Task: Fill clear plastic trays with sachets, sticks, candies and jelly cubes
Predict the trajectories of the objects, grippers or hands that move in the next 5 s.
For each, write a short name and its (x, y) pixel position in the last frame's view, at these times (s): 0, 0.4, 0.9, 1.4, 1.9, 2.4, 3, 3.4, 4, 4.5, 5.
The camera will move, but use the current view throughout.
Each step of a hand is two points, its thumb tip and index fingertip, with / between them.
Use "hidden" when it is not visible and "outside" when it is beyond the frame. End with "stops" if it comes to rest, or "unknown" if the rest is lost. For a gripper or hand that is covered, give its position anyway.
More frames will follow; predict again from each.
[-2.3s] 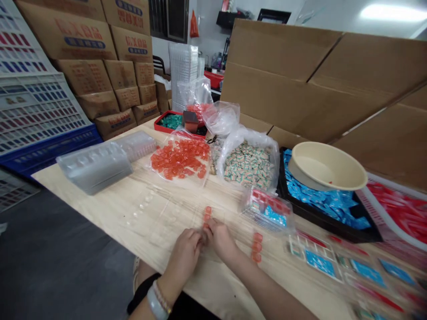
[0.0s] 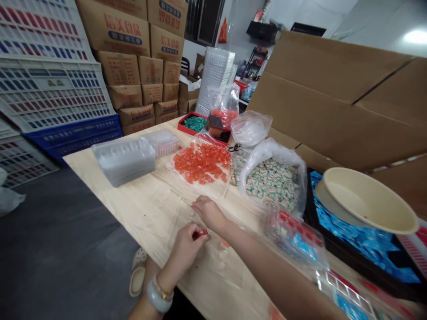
orange jelly cube: (199, 234) (194, 233) (238, 270) (235, 263) (231, 258) (229, 253) stops
orange jelly cube: hidden hidden hidden hidden hidden hidden (232, 188) (245, 214) (223, 266) (225, 267) (226, 268)
orange jelly cube: hidden hidden hidden hidden hidden hidden hidden (223, 175) (217, 253) (219, 256) (207, 245)
left hand: (207, 235)/(204, 238) (207, 230)/(199, 238) (241, 267)/(239, 278) (218, 265)/(223, 268) (214, 267)/(222, 265) (214, 170)/(218, 166) (218, 177)/(217, 173) (225, 174)/(223, 175) (226, 263)/(221, 261) (225, 264)/(226, 262) (205, 246)/(206, 246)
right hand: (195, 207)/(193, 211) (193, 206)/(190, 207) (242, 280)/(232, 266) (233, 258)/(225, 260) (221, 261)/(217, 258) (230, 209)/(224, 207) (229, 186)/(230, 188) (242, 216)/(247, 217) (226, 276)/(223, 265) (232, 273)/(225, 268) (207, 246)/(204, 244)

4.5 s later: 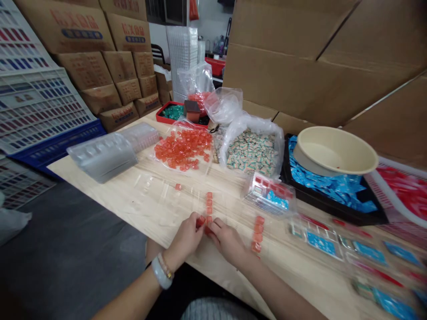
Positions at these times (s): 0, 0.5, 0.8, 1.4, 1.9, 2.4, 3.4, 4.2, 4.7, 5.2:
orange jelly cube: (200, 221) (184, 213) (175, 197) stops
orange jelly cube: hidden hidden hidden hidden (173, 169) (177, 200) stops
orange jelly cube: hidden hidden hidden (190, 164) (195, 173) (186, 208) (179, 207) (179, 211) stops
orange jelly cube: hidden hidden hidden hidden hidden hidden hidden (177, 166) (164, 201) (163, 211)
orange jelly cube: hidden hidden hidden hidden hidden hidden hidden hidden (193, 165) (206, 171)
left hand: (203, 226)/(205, 224) (178, 212)/(183, 214) (167, 211)/(172, 208) (182, 157)/(185, 159) (175, 166)/(177, 166) (178, 200)/(178, 203) (173, 219)/(179, 205) (177, 162)/(180, 162) (164, 196)/(167, 194) (191, 216)/(195, 215)
right hand: (211, 232)/(206, 230) (182, 213)/(180, 212) (175, 194)/(174, 195) (193, 159)/(189, 157) (195, 172)/(193, 172) (188, 209)/(181, 212) (180, 206)/(175, 208) (201, 156)/(196, 156) (196, 165)/(193, 166) (197, 165)/(196, 164)

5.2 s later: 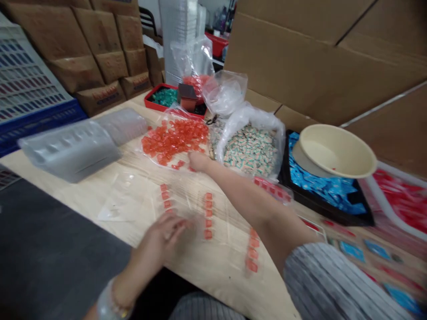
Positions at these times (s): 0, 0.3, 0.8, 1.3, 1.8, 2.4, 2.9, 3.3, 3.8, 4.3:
orange jelly cube: (150, 217) (148, 225) (172, 223) hidden hidden (168, 228) stops
orange jelly cube: (200, 171) (215, 182) (181, 215) (180, 216) (162, 211) (126, 182) (133, 178) hidden hidden hidden
left hand: (181, 230)/(186, 226) (148, 230)/(150, 225) (164, 231)/(170, 225) unknown
right hand: (190, 163)/(190, 161) (208, 178)/(210, 181) (179, 221)/(179, 218) (181, 222)/(177, 213) (165, 217)/(158, 213) (126, 177)/(127, 178) (132, 178)/(135, 180) (151, 159)/(151, 161) (164, 151)/(165, 151) (159, 148)/(157, 142)

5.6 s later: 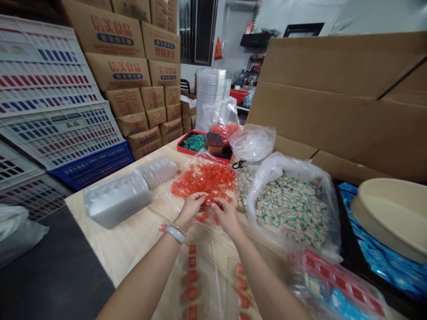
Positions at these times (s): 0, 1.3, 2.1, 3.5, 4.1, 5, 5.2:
orange jelly cube: (211, 204) (202, 214) (188, 247) (157, 268) (164, 237) stops
orange jelly cube: (205, 199) (198, 210) (178, 251) (143, 279) (144, 261) (154, 252) (151, 252)
left hand: (208, 197)/(209, 196) (199, 208)/(202, 206) (169, 256)/(179, 260) (138, 275)/(146, 261) (140, 262)/(144, 258) (137, 268)/(147, 249) (140, 262)/(150, 252)
right hand: (212, 205)/(210, 201) (204, 212)/(207, 212) (189, 248)/(198, 252) (147, 276)/(141, 277) (159, 242)/(158, 237) (154, 256)/(151, 253) (155, 255)/(151, 252)

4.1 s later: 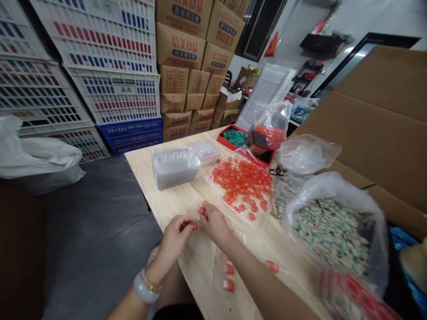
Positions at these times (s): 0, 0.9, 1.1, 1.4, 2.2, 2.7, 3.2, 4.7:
orange jelly cube: (192, 225) (196, 220) (196, 219) hidden hidden hidden (201, 221) (201, 221)
orange jelly cube: hidden hidden hidden hidden (248, 204) (253, 203) (255, 209) (201, 233)
orange jelly cube: hidden hidden hidden hidden (254, 199) (258, 205) (255, 215) (246, 229)
left hand: (193, 224)/(195, 222) (188, 228)/(196, 216) (192, 224)/(198, 219) (198, 220)/(203, 219) (246, 204)/(246, 208) (253, 201)/(252, 205) (258, 210)/(257, 218) (205, 236)/(207, 236)
right hand: (204, 214)/(203, 210) (201, 224)/(197, 220) (203, 224)/(198, 220) (205, 223)/(200, 218) (256, 199)/(251, 197) (258, 207)/(255, 206) (256, 218)/(252, 220) (248, 233)/(240, 228)

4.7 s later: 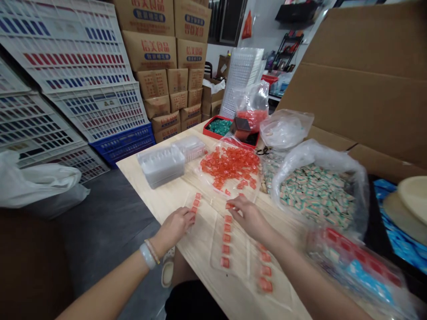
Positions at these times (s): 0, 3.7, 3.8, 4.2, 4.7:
orange jelly cube: (229, 206) (233, 304) (229, 313) (203, 304) (199, 289)
left hand: (195, 220)/(198, 220) (231, 312)/(229, 289) (227, 316)/(226, 295) (206, 309)/(206, 283) (200, 285)/(204, 267)

